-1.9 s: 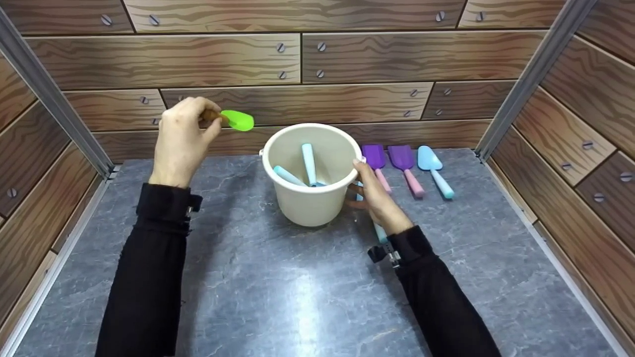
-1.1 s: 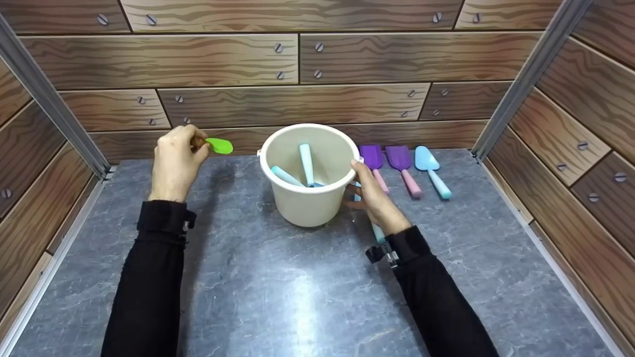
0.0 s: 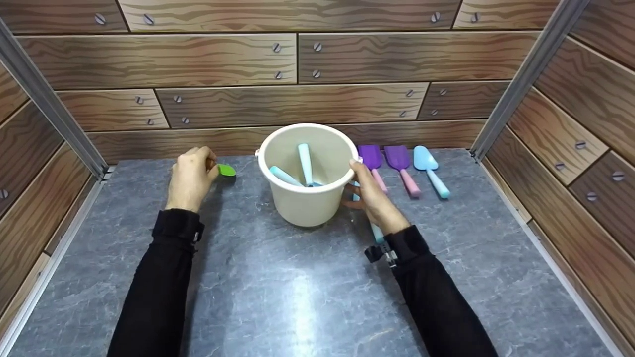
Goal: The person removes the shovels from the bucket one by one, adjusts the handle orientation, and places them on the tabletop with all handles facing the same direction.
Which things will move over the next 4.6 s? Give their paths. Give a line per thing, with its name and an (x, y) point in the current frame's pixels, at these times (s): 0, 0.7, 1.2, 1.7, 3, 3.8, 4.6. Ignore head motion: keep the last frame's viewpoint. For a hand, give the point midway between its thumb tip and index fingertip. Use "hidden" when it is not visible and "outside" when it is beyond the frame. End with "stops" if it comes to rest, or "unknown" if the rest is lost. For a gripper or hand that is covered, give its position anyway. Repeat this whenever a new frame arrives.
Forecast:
left hand: (227, 169) (228, 185) (233, 195) (236, 202) (244, 156) (277, 149) (312, 161)

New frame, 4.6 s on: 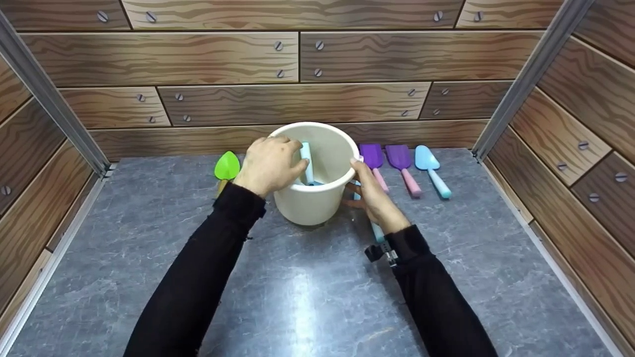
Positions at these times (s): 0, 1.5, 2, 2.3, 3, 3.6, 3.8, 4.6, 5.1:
light blue square-bladed shovel: (300, 182) (316, 183) (310, 180) (311, 178) (306, 171) (302, 162) (300, 157) (295, 150) (287, 141)
left hand: (313, 160) (299, 185) (312, 177) (311, 172) (316, 161) (312, 151) (312, 148) (305, 143) (295, 135)

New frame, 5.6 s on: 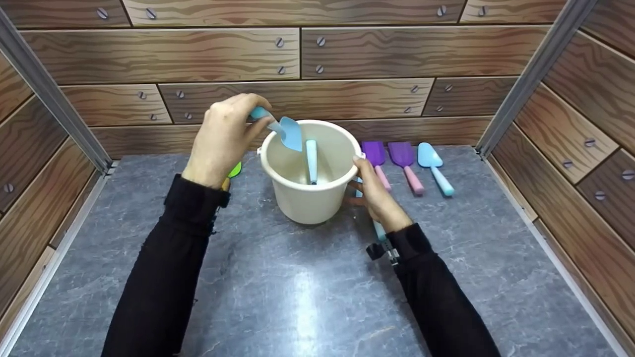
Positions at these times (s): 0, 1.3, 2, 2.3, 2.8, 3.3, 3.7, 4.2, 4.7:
light blue square-bladed shovel: (280, 129) (217, 124) (198, 136) (193, 143) (187, 153) (184, 161) (179, 163) (180, 168) (184, 173)
left hand: (282, 123) (212, 120) (200, 135) (199, 143) (194, 154) (191, 161) (187, 164) (184, 178) (188, 189)

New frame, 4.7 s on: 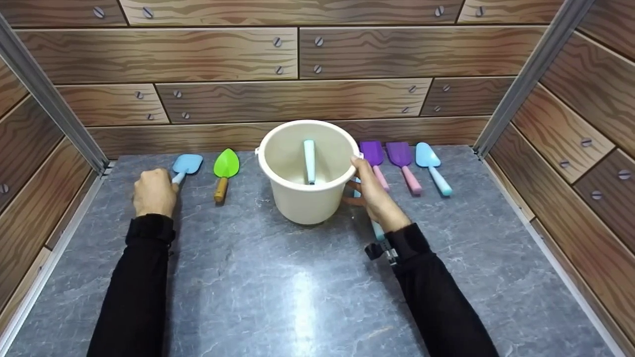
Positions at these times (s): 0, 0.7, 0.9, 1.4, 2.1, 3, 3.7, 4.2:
left hand: (185, 189) (189, 194) (190, 193) (191, 188) (206, 152) (263, 136) (302, 144) (317, 161)

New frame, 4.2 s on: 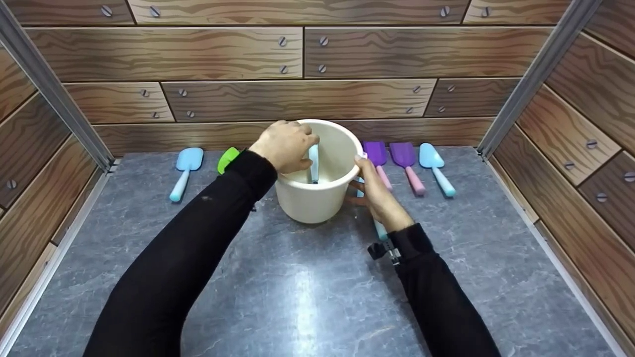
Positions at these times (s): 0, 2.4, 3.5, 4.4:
light blue scoop shovel: (315, 173) hidden (304, 154) (287, 133)

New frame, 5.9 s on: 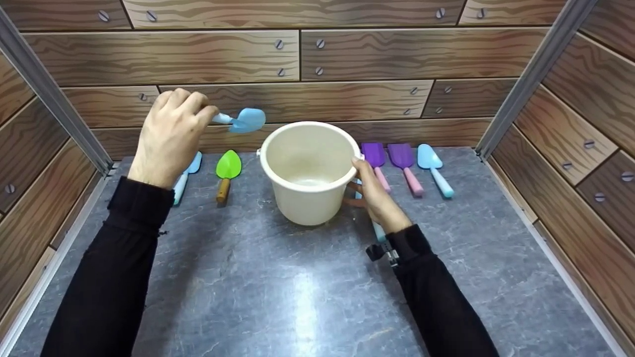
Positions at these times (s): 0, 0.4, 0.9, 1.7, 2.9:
light blue scoop shovel: (232, 121) (229, 133) (222, 153) (200, 170) (190, 184)
left hand: (220, 121) (215, 134) (213, 154) (194, 173) (198, 195)

